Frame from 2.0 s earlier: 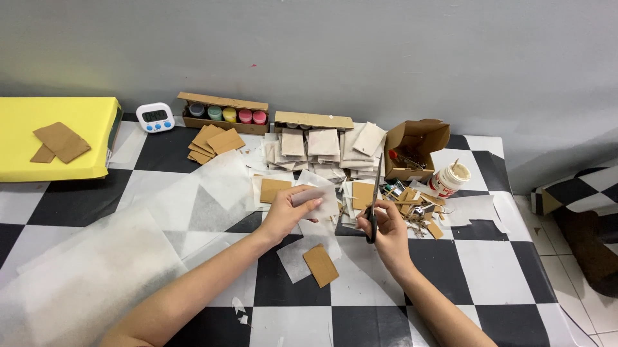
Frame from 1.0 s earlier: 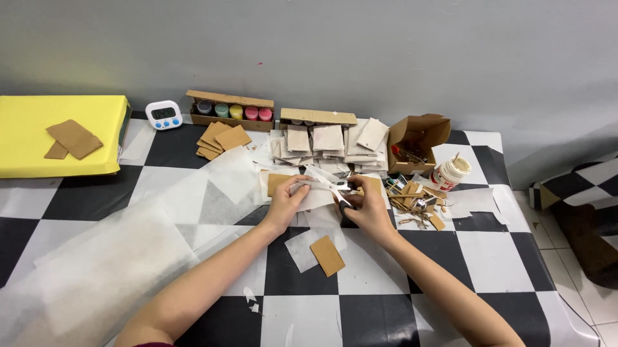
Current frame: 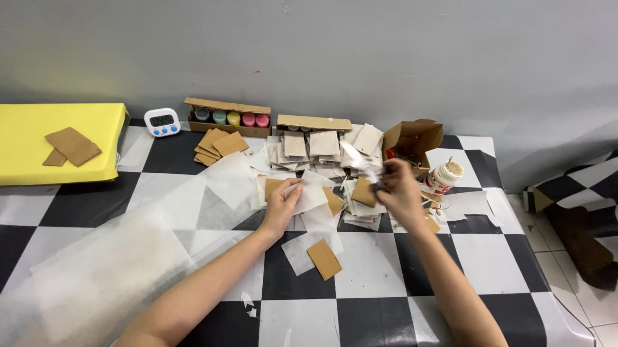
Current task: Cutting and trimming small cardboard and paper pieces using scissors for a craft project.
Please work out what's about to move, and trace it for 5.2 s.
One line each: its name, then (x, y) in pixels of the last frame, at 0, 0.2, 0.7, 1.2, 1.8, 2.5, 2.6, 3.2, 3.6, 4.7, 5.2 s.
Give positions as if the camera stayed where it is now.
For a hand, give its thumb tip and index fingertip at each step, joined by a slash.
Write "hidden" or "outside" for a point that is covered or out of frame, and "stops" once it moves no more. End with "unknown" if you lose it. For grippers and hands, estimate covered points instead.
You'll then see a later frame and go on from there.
black-handled scissors: (368, 169) (409, 163) (343, 200) (412, 170) (399, 175) (403, 173) (404, 173) (404, 174) (399, 174) (374, 189) (362, 188)
small white paper piece: (310, 196) (310, 196) (325, 213) (378, 175) (369, 182) (374, 180) (374, 180) (374, 180) (369, 185) (345, 206) (341, 201)
brown cardboard rectangle: (324, 259) (324, 259) (324, 259) (324, 259) (324, 259) (325, 250) (326, 253) (326, 274) (330, 267) (343, 202) (337, 198)
translucent white paper sheet: (304, 253) (304, 253) (304, 253) (304, 253) (304, 253) (304, 245) (305, 249) (308, 283) (315, 279) (315, 254) (315, 254)
left hand: (297, 187)/(304, 183) (302, 184)/(306, 183) (328, 210)/(329, 206) (311, 205)/(313, 187) (326, 222)/(336, 200) (314, 210)/(320, 202) (316, 213)/(320, 204) (317, 276)/(323, 245) (324, 277)/(326, 251) (334, 211)/(335, 182) (330, 197)/(327, 186)
right hand: (372, 192)/(383, 164) (411, 182)/(426, 163) (339, 223)/(353, 195) (394, 184)/(418, 165) (384, 188)/(406, 169) (389, 186)/(412, 168) (389, 186)/(412, 168) (388, 188)/(411, 168) (384, 190)/(406, 169) (364, 209)/(379, 182) (355, 208)/(368, 184)

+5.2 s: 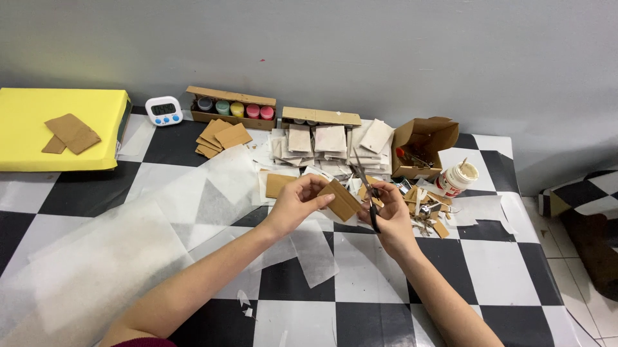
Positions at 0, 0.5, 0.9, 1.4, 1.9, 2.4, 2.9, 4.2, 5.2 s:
black-handled scissors: (368, 190) (378, 188) (374, 192) (367, 193) (359, 194) (361, 212) (349, 215) (368, 196) (359, 223)
small white paper piece: (345, 202) (349, 204) (345, 206) (342, 210) (331, 214) (335, 228) stops
brown cardboard rectangle: (341, 200) (338, 193) (344, 202) (340, 205) (329, 202) (322, 196) (329, 200) (332, 207) (320, 191)
left hand: (333, 198)/(331, 186) (327, 190)/(324, 187) (330, 196)/(329, 193) (332, 200)/(330, 196) (322, 197)/(316, 196) (313, 187)/(318, 183) (321, 190)/(326, 181) (331, 195)/(336, 188) (330, 196)/(332, 194)
right hand: (359, 210)/(375, 185) (363, 206)/(380, 186) (361, 210)/(379, 188) (355, 209)/(373, 188) (350, 213)/(366, 191) (356, 234)/(359, 213) (342, 236)/(348, 220) (352, 217)/(360, 200) (359, 251)/(347, 227)

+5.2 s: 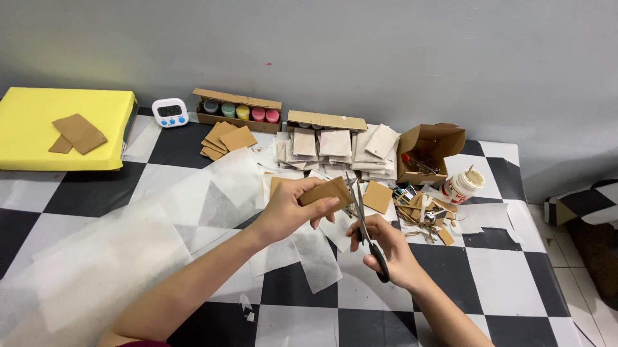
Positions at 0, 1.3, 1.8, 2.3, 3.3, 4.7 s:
black-handled scissors: (364, 229) (362, 232) (360, 230) (359, 231) (364, 220) (418, 199)
brown cardboard rectangle: (325, 196) (329, 202) (326, 201) (327, 206) (334, 214) (368, 209)
left hand: (335, 202)/(337, 199) (339, 208)/(343, 205) (338, 206)/(337, 208) (339, 211)/(337, 214) (343, 219)/(345, 215) (334, 236)/(337, 224)
right hand: (365, 258)/(352, 233) (362, 261)/(352, 244) (357, 259)/(352, 245) (356, 258)/(353, 249) (352, 241)/(352, 229) (382, 210)/(398, 198)

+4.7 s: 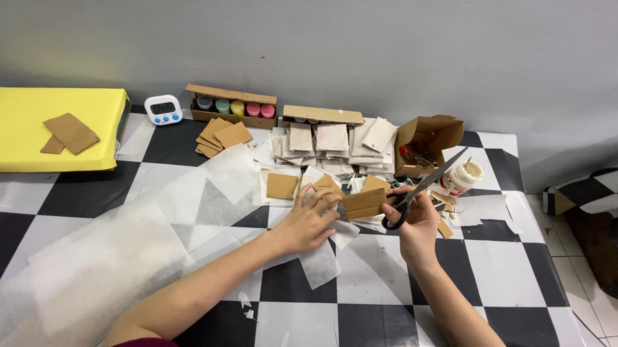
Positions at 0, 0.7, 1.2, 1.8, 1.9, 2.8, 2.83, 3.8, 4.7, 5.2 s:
black-handled scissors: (415, 192) (400, 196) (396, 199) (413, 191) (412, 190) (390, 226) (387, 235) (354, 252) stops
small white paper piece: (343, 232) (332, 204) (332, 201) (324, 194) (324, 196) hidden hidden hidden hidden hidden
brown cardboard rectangle: (365, 203) (351, 204) (334, 196) (327, 187) (326, 189) (332, 191) stops
left hand: (332, 230)/(335, 219) (334, 223)/(335, 188) (332, 204)/(329, 167) (324, 192)/(326, 169) (325, 193)/(327, 168) (322, 208)/(326, 191) (322, 208)/(326, 190) (323, 210)/(326, 202) stops
right hand: (379, 204)/(395, 191) (365, 206)/(380, 197) (361, 206)/(374, 197) (378, 198)/(390, 188) (377, 198)/(390, 188) (378, 241)/(378, 224) (380, 247)/(378, 231) (374, 226)/(374, 195) (384, 195)/(384, 193) (367, 216)/(373, 199)

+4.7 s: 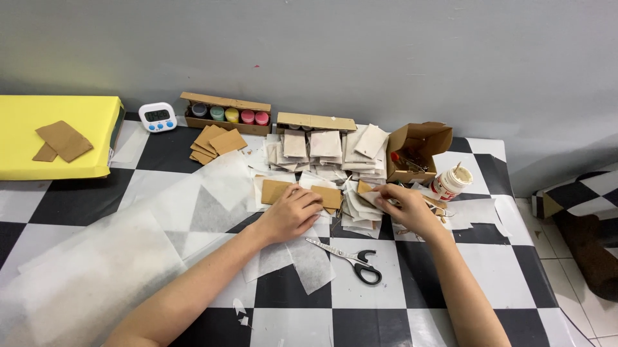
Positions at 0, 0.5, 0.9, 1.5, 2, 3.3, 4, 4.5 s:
left hand: (318, 215)/(320, 209) (317, 215)/(320, 208) (342, 226)/(339, 204) (353, 224)/(355, 203) (328, 199)/(328, 183) (336, 183)/(333, 181) stops
right hand: (378, 201)/(377, 198) (361, 221)/(366, 204) (366, 215)/(366, 199) (381, 223)/(375, 204) (371, 221)/(371, 202) (345, 225)/(344, 212) (343, 232)/(334, 220) (342, 230)/(337, 221)

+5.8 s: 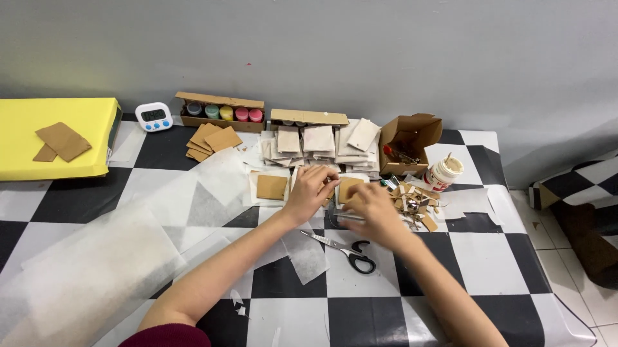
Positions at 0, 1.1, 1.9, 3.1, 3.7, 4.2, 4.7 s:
brown cardboard rectangle: (223, 140) (223, 140) (223, 140) (223, 140) (312, 155) (347, 179) (306, 199)
left hand: (341, 182)/(338, 182) (348, 199)/(344, 199) (343, 191)/(329, 202) (377, 261)/(362, 255) (377, 256)/(362, 251) (340, 212)/(327, 189) (309, 204)/(308, 199)
right hand: (344, 224)/(345, 213) (349, 203)/(348, 198) (394, 188)/(402, 196) (324, 162)/(312, 140) (313, 154)/(318, 149) (347, 183)/(359, 187) (344, 261)/(339, 245)

